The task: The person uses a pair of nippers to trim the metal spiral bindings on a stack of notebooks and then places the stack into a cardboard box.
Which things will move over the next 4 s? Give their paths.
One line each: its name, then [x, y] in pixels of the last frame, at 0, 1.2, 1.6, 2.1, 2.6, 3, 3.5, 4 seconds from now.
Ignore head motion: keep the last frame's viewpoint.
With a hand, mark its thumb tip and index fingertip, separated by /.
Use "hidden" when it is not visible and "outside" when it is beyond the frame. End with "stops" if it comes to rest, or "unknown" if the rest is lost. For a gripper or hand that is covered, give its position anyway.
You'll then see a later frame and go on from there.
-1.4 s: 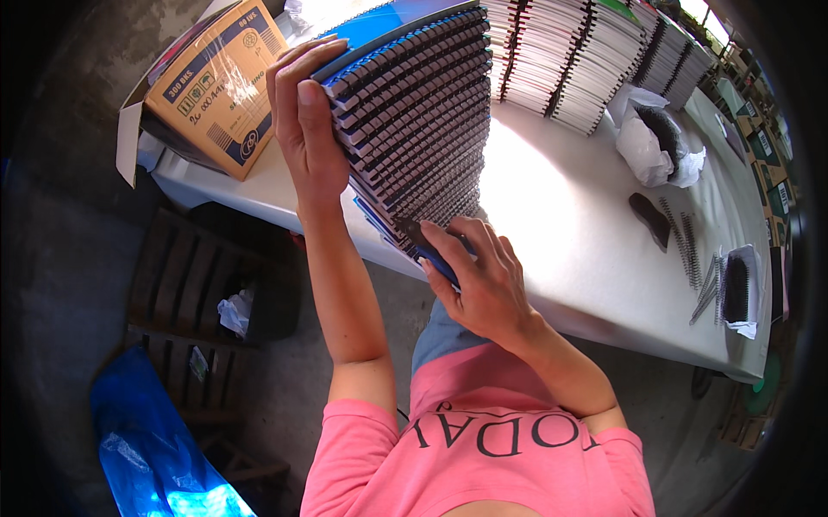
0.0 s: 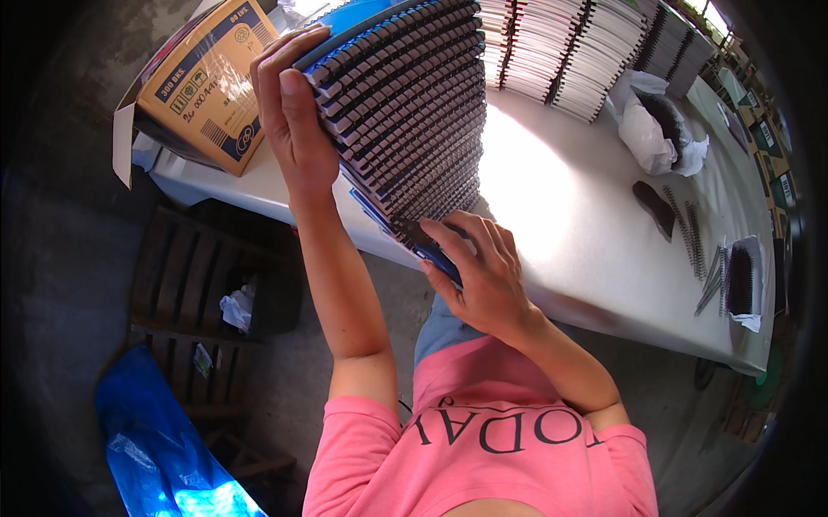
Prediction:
blue-handled nippers: [436, 253] [447, 259] [436, 259] [446, 266] [440, 262] [443, 265] [443, 280] [448, 269]
right hand: [431, 263]/[432, 224] [438, 268]/[441, 233] [430, 271]/[430, 237] [437, 277]/[441, 241] [432, 270]/[432, 242] [434, 275]/[439, 245] [431, 279]/[428, 263] [440, 281]/[444, 246]

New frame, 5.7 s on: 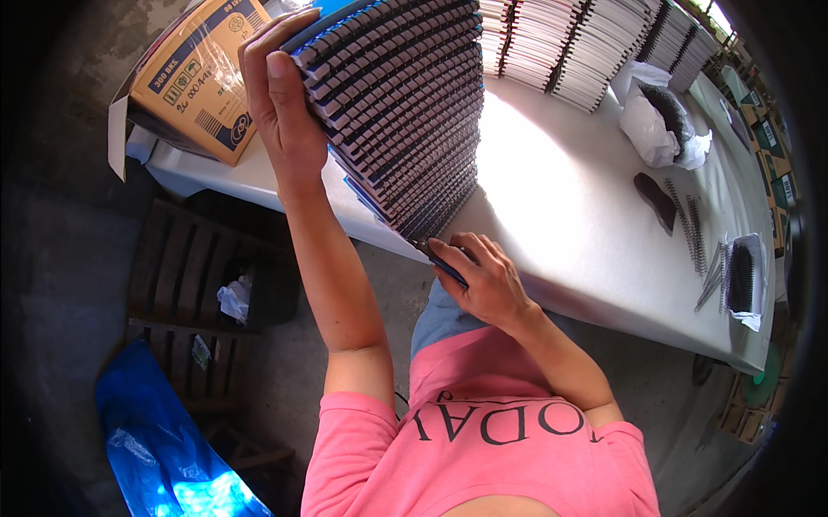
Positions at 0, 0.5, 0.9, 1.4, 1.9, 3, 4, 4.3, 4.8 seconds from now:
left hand: [259, 63]/[297, 22] [256, 60]/[297, 23] [252, 59]/[292, 22] [257, 61]/[295, 22] [247, 62]/[286, 23] [247, 61]/[282, 23] [244, 64]/[272, 26] [247, 61]/[280, 23] [245, 61]/[283, 23]
right hand: [437, 271]/[432, 243] [446, 277]/[452, 242] [435, 276]/[436, 243] [437, 273]/[434, 247] [443, 277]/[444, 244] [451, 275]/[452, 243] [446, 276]/[447, 248] [443, 276]/[444, 257] [452, 276]/[456, 244]

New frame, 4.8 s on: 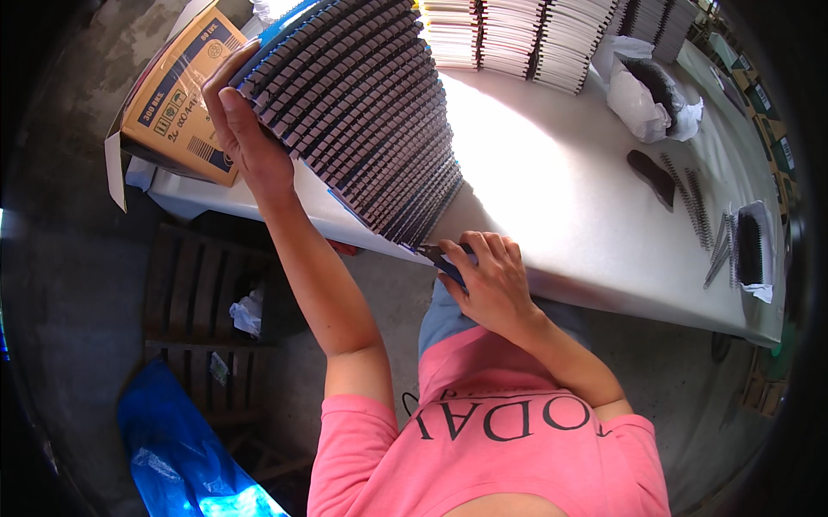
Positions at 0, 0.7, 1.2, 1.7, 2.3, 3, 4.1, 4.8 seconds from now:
blue-handled nippers: [442, 260] [442, 253] [444, 263] [443, 263] [452, 261] [593, 203] stops
stack of blue spiral notebooks: [361, 119] [361, 121] [364, 121] [365, 119] [371, 109] [379, 104] [470, 168] [392, 111]
left hand: [214, 94]/[247, 51] [216, 95]/[248, 51] [220, 96]/[251, 52] [221, 93]/[245, 50] [231, 98]/[258, 52] [208, 181]/[235, 114] [420, 172]/[449, 178] [358, 135]/[383, 139]
right hand: [449, 275]/[449, 243] [445, 264]/[447, 250] [450, 280]/[452, 250] [451, 280]/[449, 250] [456, 269]/[455, 249] [531, 225]/[535, 200] [434, 147]/[411, 163] [425, 117]/[406, 135]

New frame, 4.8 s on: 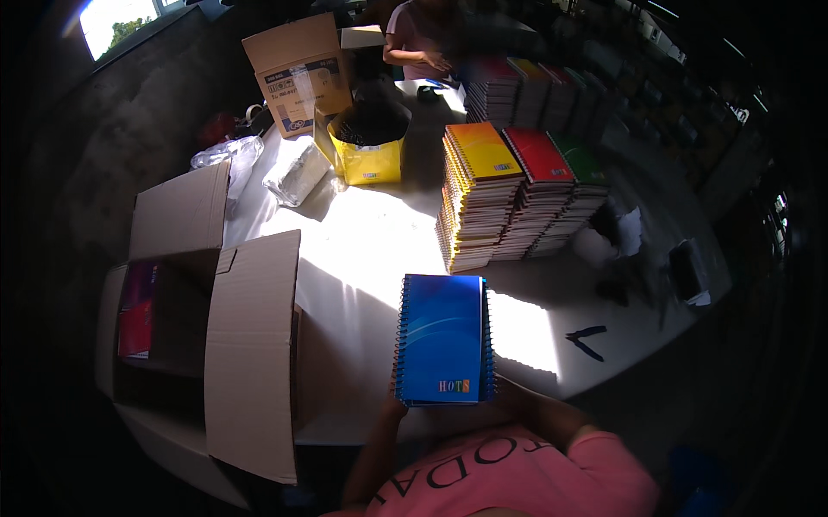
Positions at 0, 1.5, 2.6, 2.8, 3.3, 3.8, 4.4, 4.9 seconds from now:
stack of blue spiral notebooks: [444, 339] [347, 245] [377, 207] [381, 206] [416, 195] stops
left hand: [399, 351]/[408, 338] [340, 289]/[347, 279] [348, 258]/[369, 248] [348, 256]/[360, 243] [425, 389]/[413, 367] outside [219, 479]/[156, 427] [194, 426]/[174, 422]
right hand: [469, 334]/[444, 342] [431, 342]/[422, 329] [614, 240]/[617, 237] [608, 271]/[613, 264] [501, 353]/[500, 340] [386, 458]/[375, 466] [320, 469]/[251, 411] [294, 443]/[262, 419]

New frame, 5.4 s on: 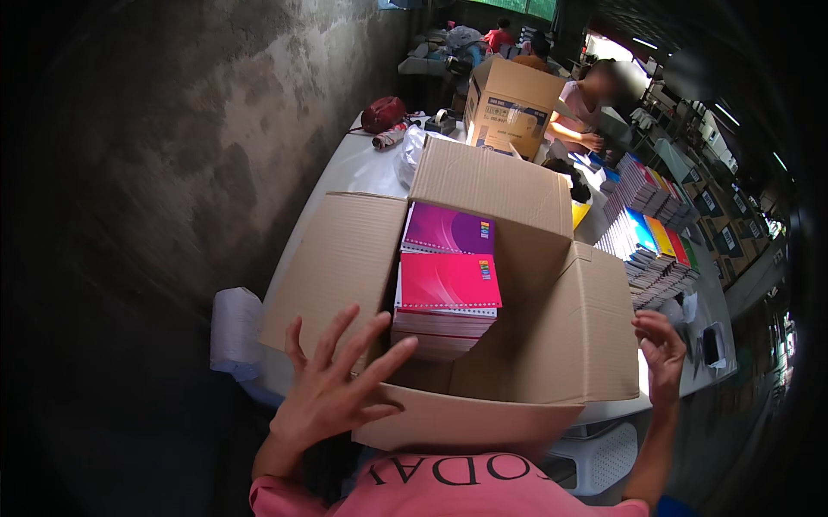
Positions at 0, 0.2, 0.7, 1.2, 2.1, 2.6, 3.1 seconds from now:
stack of pink unbound notebooks: [448, 292] [448, 292] [448, 292] [431, 290] [437, 284] [431, 291] [579, 279]
left hand: [403, 413]/[406, 345] [382, 411]/[389, 321] [393, 411]/[393, 322] [391, 365]/[405, 282] [384, 361]/[398, 291] [379, 363]/[390, 284] [372, 382]/[383, 279]
right hand: [630, 354]/[629, 313] [540, 284]/[519, 298] [491, 281]/[453, 305] [502, 272]/[437, 292] [498, 262]/[439, 300] [460, 291]/[438, 302] [618, 303]/[572, 286]

